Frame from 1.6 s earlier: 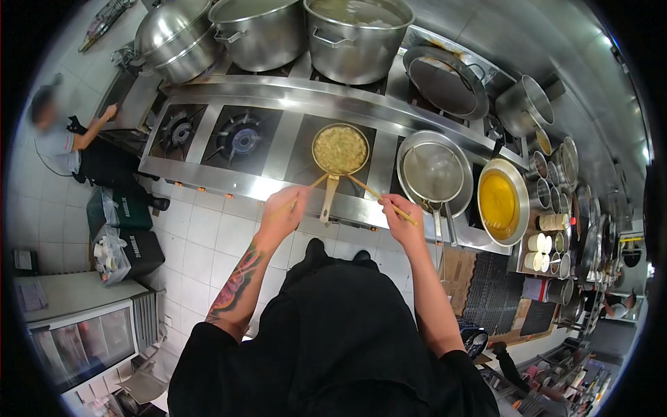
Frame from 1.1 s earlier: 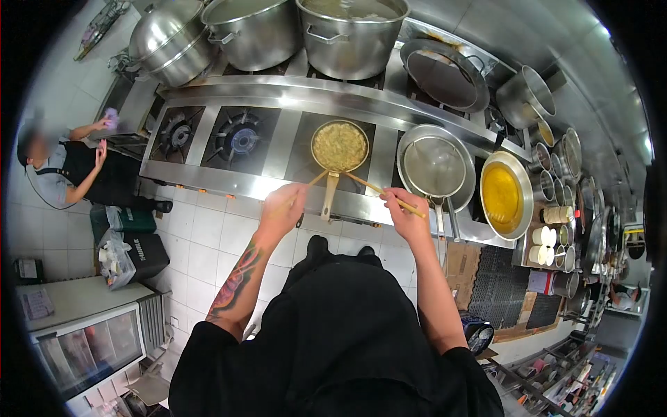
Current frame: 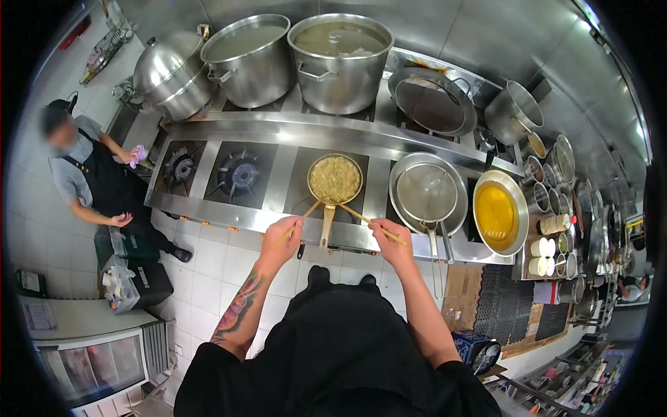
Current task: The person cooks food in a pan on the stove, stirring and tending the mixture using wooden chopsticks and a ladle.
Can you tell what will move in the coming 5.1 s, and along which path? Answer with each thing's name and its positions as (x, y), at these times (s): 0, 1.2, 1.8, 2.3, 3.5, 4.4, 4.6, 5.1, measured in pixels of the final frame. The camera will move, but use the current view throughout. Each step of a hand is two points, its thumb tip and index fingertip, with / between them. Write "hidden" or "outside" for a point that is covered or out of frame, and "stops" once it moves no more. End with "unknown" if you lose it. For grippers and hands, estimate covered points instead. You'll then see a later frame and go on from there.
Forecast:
wooden chopstick: (303, 218) (297, 217) (318, 230) (312, 234) (323, 219) (318, 220) (319, 219) (322, 210)
wooden chopstick: (372, 224) (388, 225) (386, 222) (388, 226) (392, 216) (389, 216) (388, 216) (387, 207)
left hand: (300, 220)/(301, 218) (304, 213)/(304, 209) (330, 223)/(330, 220) (329, 221)/(329, 217) (341, 206)/(340, 203) (330, 208)/(332, 204) (334, 207)/(334, 204) (334, 198)/(335, 195)
right hand: (374, 221)/(373, 220) (385, 221)/(384, 216) (389, 222)/(388, 219) (389, 224)/(387, 222) (393, 216)/(393, 214) (390, 213)/(387, 208) (388, 214)/(386, 209) (388, 207)/(387, 202)

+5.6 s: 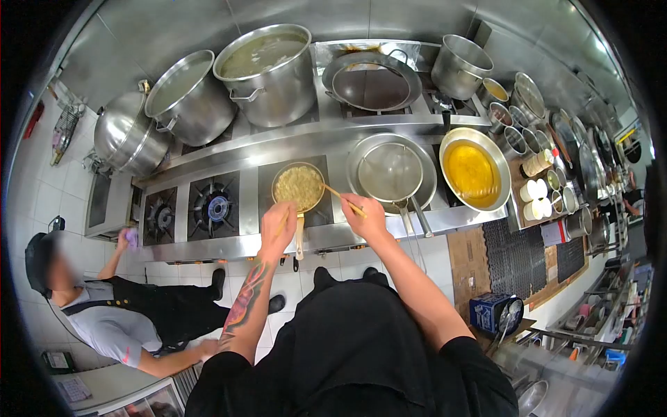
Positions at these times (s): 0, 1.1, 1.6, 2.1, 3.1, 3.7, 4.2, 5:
wooden chopstick: (283, 221) (264, 225) (280, 250) (267, 249) (382, 216) (352, 219) (343, 219) (345, 217)
wooden chopstick: (343, 199) (339, 204) (340, 226) (351, 220) (383, 218) (372, 219) (378, 217) (379, 217)
left hand: (293, 206)/(293, 205) (275, 208)/(275, 203) (292, 240)/(291, 230) (277, 244)/(278, 236) (368, 239)/(374, 217) (369, 241)/(372, 235) (312, 233)/(296, 223) (309, 234)/(310, 242)
right hand: (344, 198)/(343, 194) (333, 199)/(331, 192) (336, 222)/(334, 216) (352, 212)/(345, 210) (380, 243)/(384, 214) (391, 243)/(388, 225) (375, 234)/(369, 235) (377, 241)/(373, 234)

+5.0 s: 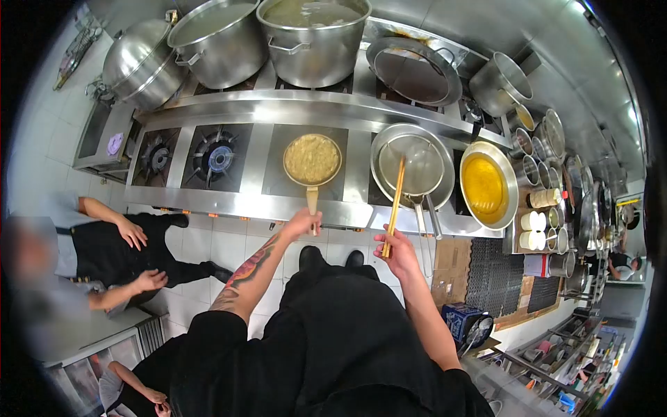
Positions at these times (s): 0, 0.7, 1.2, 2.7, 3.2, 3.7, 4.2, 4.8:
small frying pan with omelette: (313, 162) (310, 159) (311, 158) (323, 157) (313, 156) (367, 128) (426, 54) (463, 62)
wooden chopstick: (394, 207) (392, 202) (443, 178) (424, 196) stops
wooden chopstick: (396, 207) (395, 202) (466, 185) (435, 197) stops
metal mesh strainer: (412, 166) (412, 166) (412, 166) (432, 136) (444, 130) (375, 110) (412, 44) (436, 61)
left hand: (315, 206)/(313, 215) (306, 204)/(306, 211) (307, 200)/(310, 206) (408, 255)/(406, 246) (310, 198)/(313, 204) (363, 177)/(360, 185) (409, 84)/(404, 93) (442, 84)/(430, 82)
right hand: (388, 231)/(384, 223) (388, 226)/(382, 221) (450, 234)/(445, 235) (411, 226)/(415, 215) (430, 223)/(440, 204) (452, 205)/(447, 182) (457, 129)/(450, 108) (444, 129)/(443, 112)

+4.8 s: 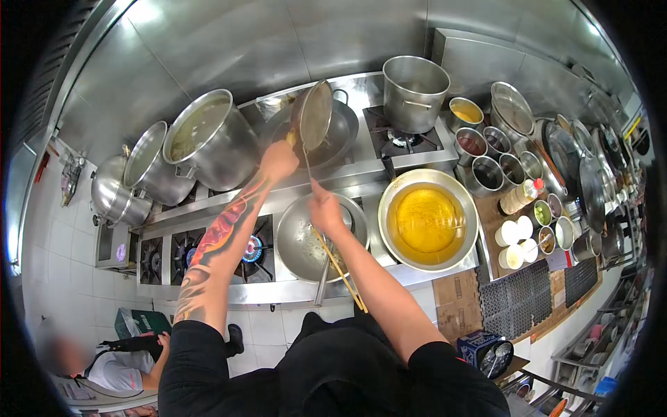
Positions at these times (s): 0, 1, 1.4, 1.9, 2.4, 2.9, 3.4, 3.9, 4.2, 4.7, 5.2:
small frying pan with omelette: (301, 118) (302, 117) (302, 119) (277, 168) (222, 100) (248, 215) (239, 252) (245, 250) (235, 256) stops
wooden chopstick: (340, 271) (340, 271) (340, 271) (340, 271) (340, 271) (340, 271) (340, 271) (340, 271) (340, 271) (340, 271) (334, 254)
wooden chopstick: (345, 274) (345, 274) (345, 274) (345, 274) (345, 274) (345, 274) (345, 274) (345, 274) (345, 274) (345, 274) (341, 254)
metal mesh strainer: (316, 116) (317, 117) (318, 118) (302, 119) (374, 159) (368, 201) (306, 216) (291, 191) (271, 218) (277, 229) (294, 237)
left hand: (294, 153)/(286, 156) (287, 155)/(281, 149) (286, 155)/(280, 151) (287, 212)/(286, 216) (236, 170)/(241, 176) (263, 258)/(264, 262) (250, 281)/(255, 289) (253, 290)/(254, 294) (285, 294)/(295, 289) (276, 294)/(283, 293) (294, 292)/(303, 294)
right hand: (313, 198)/(313, 178) (297, 200)/(300, 173) (296, 201)/(301, 174) (344, 230)/(340, 204) (367, 286)/(374, 260) (374, 327)/(380, 302) (357, 311)/(354, 291) (327, 286)/(325, 267) (301, 307)/(308, 288) (360, 280)/(370, 270) (347, 292)/(343, 292)

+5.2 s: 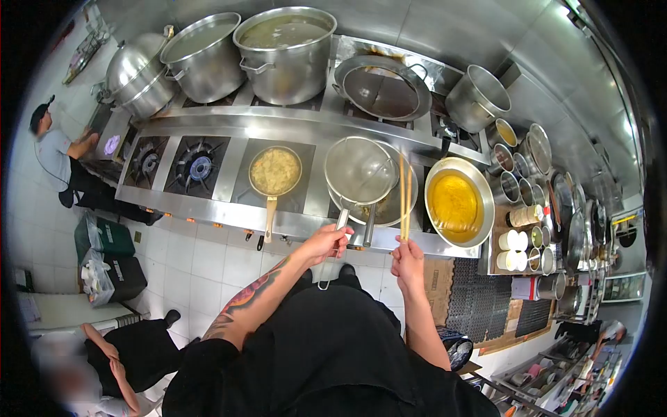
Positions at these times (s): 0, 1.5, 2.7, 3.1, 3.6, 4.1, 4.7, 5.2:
wooden chopstick: (402, 198) (335, 222) (361, 220) (365, 221) (365, 221) (365, 221) (356, 211) (380, 202)
wooden chopstick: (407, 200) (338, 222) (362, 219) (367, 221) (367, 221) (367, 221) (360, 206) (383, 203)
metal mesh strainer: (360, 171) (357, 176) (368, 187) stops
steel ladle: (379, 179) (407, 190) (405, 170) (402, 173) (402, 173) (404, 172) (391, 172) (376, 166)
left hand: (346, 225)/(352, 230) (335, 245)/(338, 240) (357, 218)/(364, 232) (327, 228)/(328, 228) (335, 244)/(345, 217) (352, 242)/(370, 231) (365, 243)/(375, 241) (371, 193)/(389, 190)
right hand: (403, 238)/(395, 237) (391, 249)/(397, 246) (399, 247)/(399, 250) (396, 246)/(395, 251) (392, 233)/(392, 238) (394, 229)/(392, 237) (396, 222)/(395, 223) (400, 259)/(393, 258)

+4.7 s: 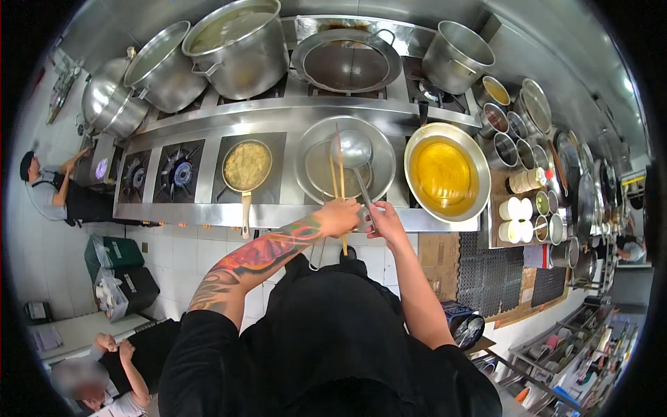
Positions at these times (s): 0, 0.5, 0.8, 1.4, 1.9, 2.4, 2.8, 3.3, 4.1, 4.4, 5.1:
wooden chopstick: (337, 193) (354, 182) (325, 185) (263, 190) (266, 185) (265, 183) (261, 182) (210, 218) (190, 228) (188, 229) (206, 208)
wooden chopstick: (342, 188) (360, 183) (330, 186) (268, 193) (269, 193) (268, 192) (261, 193) (212, 225) (195, 235) (192, 237) (209, 217)
steel ladle: (352, 150) (330, 147) (326, 150) (393, 123) (438, 164) (432, 173) (433, 175) (334, 130) (206, 147) (212, 151) (267, 129)
left hand: (341, 228)/(351, 224) (330, 177)/(348, 170) (284, 160)/(291, 153) (246, 190)/(254, 183) (247, 190)/(255, 183) (243, 189)/(252, 180) (234, 189)/(243, 181) (184, 220)/(188, 211) (163, 241)/(164, 233) (162, 240)/(163, 231) (181, 217)/(183, 206)
right hand: (371, 203)/(373, 202) (379, 242)/(374, 241) (372, 196)/(386, 191) (386, 220)/(392, 217) (423, 220)/(424, 218) (418, 224)/(421, 226) (425, 224)/(426, 222) (377, 215)/(372, 202) (251, 191)/(257, 178) (262, 198)/(267, 186) (304, 191)/(307, 173)

